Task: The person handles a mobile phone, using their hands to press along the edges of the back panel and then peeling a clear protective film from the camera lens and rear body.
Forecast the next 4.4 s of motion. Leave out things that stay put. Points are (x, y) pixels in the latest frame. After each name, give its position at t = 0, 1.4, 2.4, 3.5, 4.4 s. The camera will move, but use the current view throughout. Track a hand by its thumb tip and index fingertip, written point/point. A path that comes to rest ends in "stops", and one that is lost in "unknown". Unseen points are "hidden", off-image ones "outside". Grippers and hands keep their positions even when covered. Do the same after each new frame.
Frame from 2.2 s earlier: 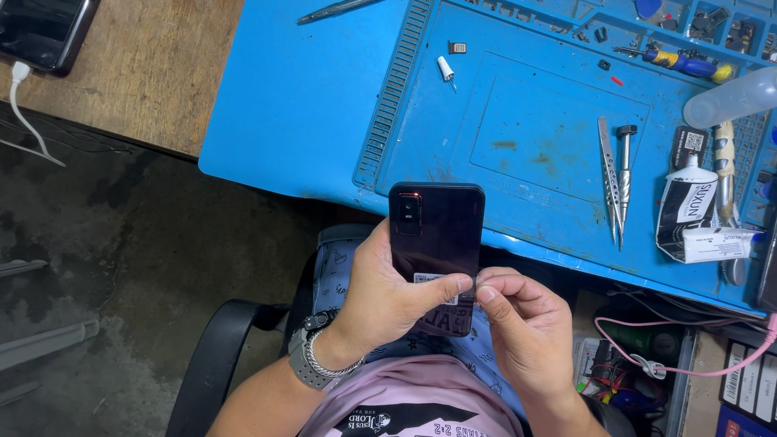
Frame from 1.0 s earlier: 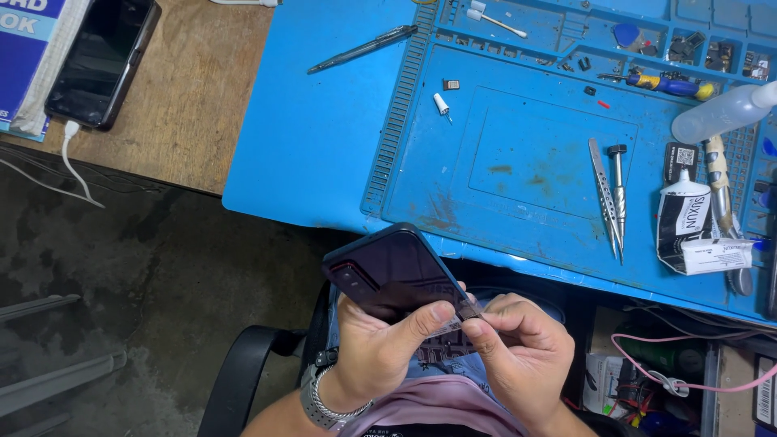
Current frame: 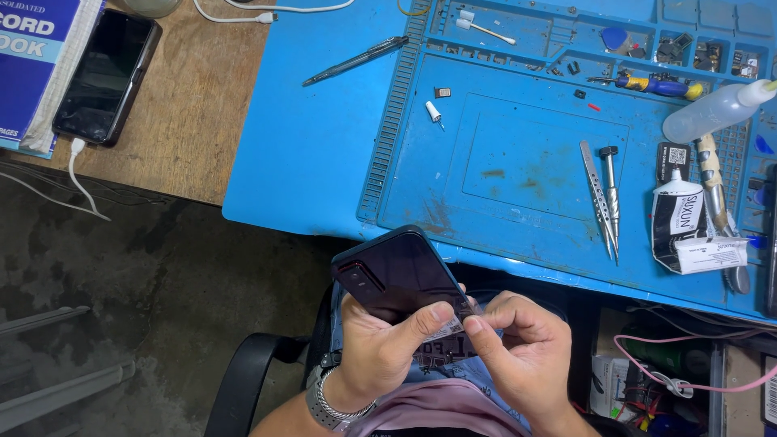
right hand: (467, 319)/(476, 337) (472, 311)/(474, 316) (472, 310)/(476, 317) (473, 308)/(477, 314) (466, 309)/(466, 316)

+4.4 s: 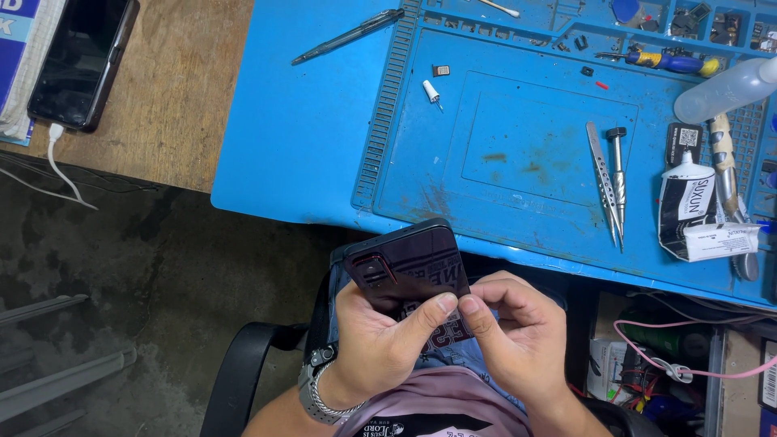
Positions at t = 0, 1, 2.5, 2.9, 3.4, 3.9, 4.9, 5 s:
black smartphone with white label: (410, 279) (391, 308) (383, 281) (404, 273) (394, 267) (399, 268) (496, 384) (497, 385)
left hand: (452, 297)/(446, 284) (444, 325)/(433, 317) (419, 295)/(407, 283) (438, 285)/(428, 262) (424, 277)/(409, 245) (428, 273)/(415, 242) (471, 256)/(475, 236) (477, 257)/(480, 238)
right hand: (464, 300)/(464, 306) (473, 326)/(469, 311) (463, 314)/(447, 300) (458, 299)/(455, 313) (466, 320)/(455, 318) (470, 326)/(462, 314) (492, 417)/(482, 398) (495, 419)/(482, 398)

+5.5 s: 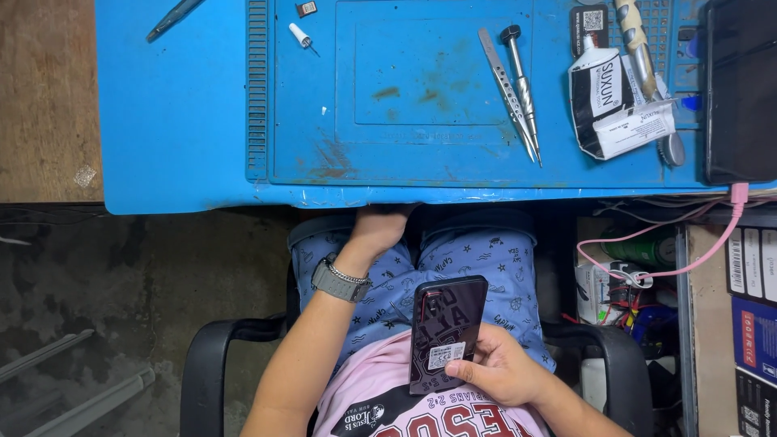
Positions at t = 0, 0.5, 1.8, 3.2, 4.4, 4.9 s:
black smartphone with white label: (446, 333) (443, 329) (457, 310) (364, 309) (345, 271) (347, 270)
left hand: (385, 219)/(392, 209) (368, 226)/(375, 219) (403, 224)/(409, 235) (366, 324)/(402, 235) (370, 263)/(358, 220) (373, 262)/(357, 221)
right hand: (448, 368)/(436, 349) (445, 364)/(434, 345) (456, 346)/(451, 327) (419, 241)/(425, 251) (399, 264)/(400, 270) (397, 265)/(398, 271)

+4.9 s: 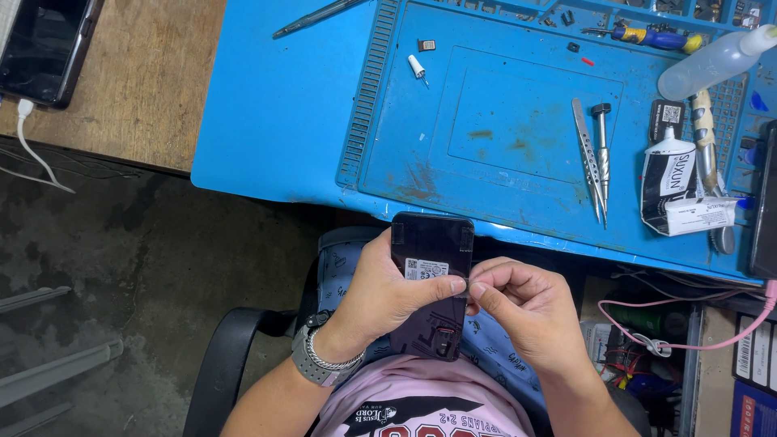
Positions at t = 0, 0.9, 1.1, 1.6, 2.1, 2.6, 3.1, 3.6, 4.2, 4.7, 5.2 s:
black smartphone with white label: (430, 284) (435, 290) (435, 289) (434, 285) (435, 288) (433, 287) (429, 297) (428, 310) (426, 310) (414, 307) (417, 315)
left hand: (463, 282)/(443, 240) (470, 287)/(455, 246) (470, 287)/(454, 246) (460, 281)/(445, 245) (459, 284)/(441, 251) (456, 287)/(441, 256) (454, 306)/(438, 274) (456, 327)/(434, 299) (455, 330)/(433, 298) (450, 323)/(432, 281) (436, 306)/(436, 268)
right hand: (472, 289)/(471, 294) (476, 291)/(477, 301) (476, 290)/(476, 302) (489, 292)/(483, 274) (472, 295)/(471, 298) (465, 299)/(469, 297) (472, 308)/(473, 317) (477, 328)/(467, 321) (477, 330)/(470, 318) (462, 319)/(465, 332) (451, 325)/(452, 325)

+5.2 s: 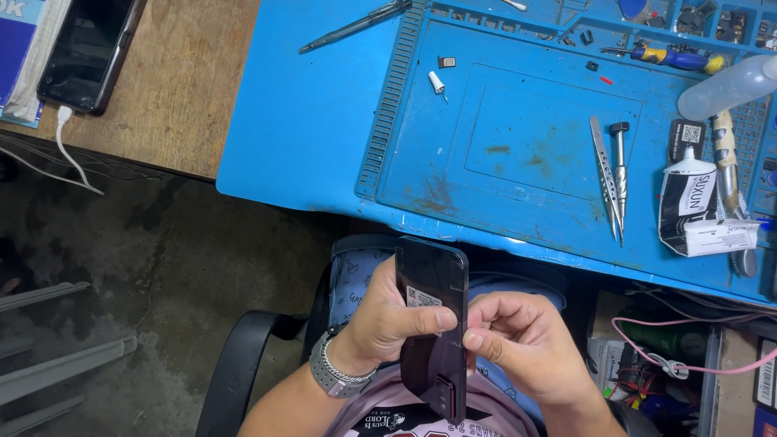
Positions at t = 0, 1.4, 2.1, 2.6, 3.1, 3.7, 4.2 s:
black smartphone with white label: (432, 325) (464, 363) (468, 358) (472, 359) (472, 358) (493, 332) (440, 323)
left hand: (452, 317)/(452, 279) (473, 249)/(485, 242) (479, 261)/(486, 253) (488, 253)/(494, 245) (491, 247)/(494, 240) (462, 286)/(497, 276) (441, 334)/(478, 276)
right hand: (466, 337)/(467, 337) (480, 397)/(460, 377) (483, 394)/(465, 376) (486, 395)/(466, 374) (486, 392)/(467, 370) (502, 369)/(489, 346) (528, 299)/(519, 286)

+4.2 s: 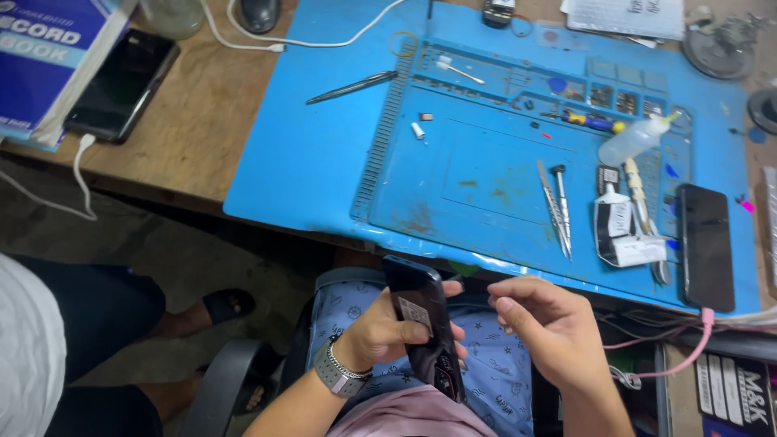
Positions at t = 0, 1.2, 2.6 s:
black smartphone with white label: (425, 325) (413, 263) (427, 231)
clear tape strip: hidden (478, 286) (461, 314)
left hand: (427, 332)/(456, 285) (427, 261)/(442, 244) (451, 289)/(446, 260)
right hand: (499, 301)/(491, 292) (464, 335)/(483, 293) (473, 304)/(472, 306)

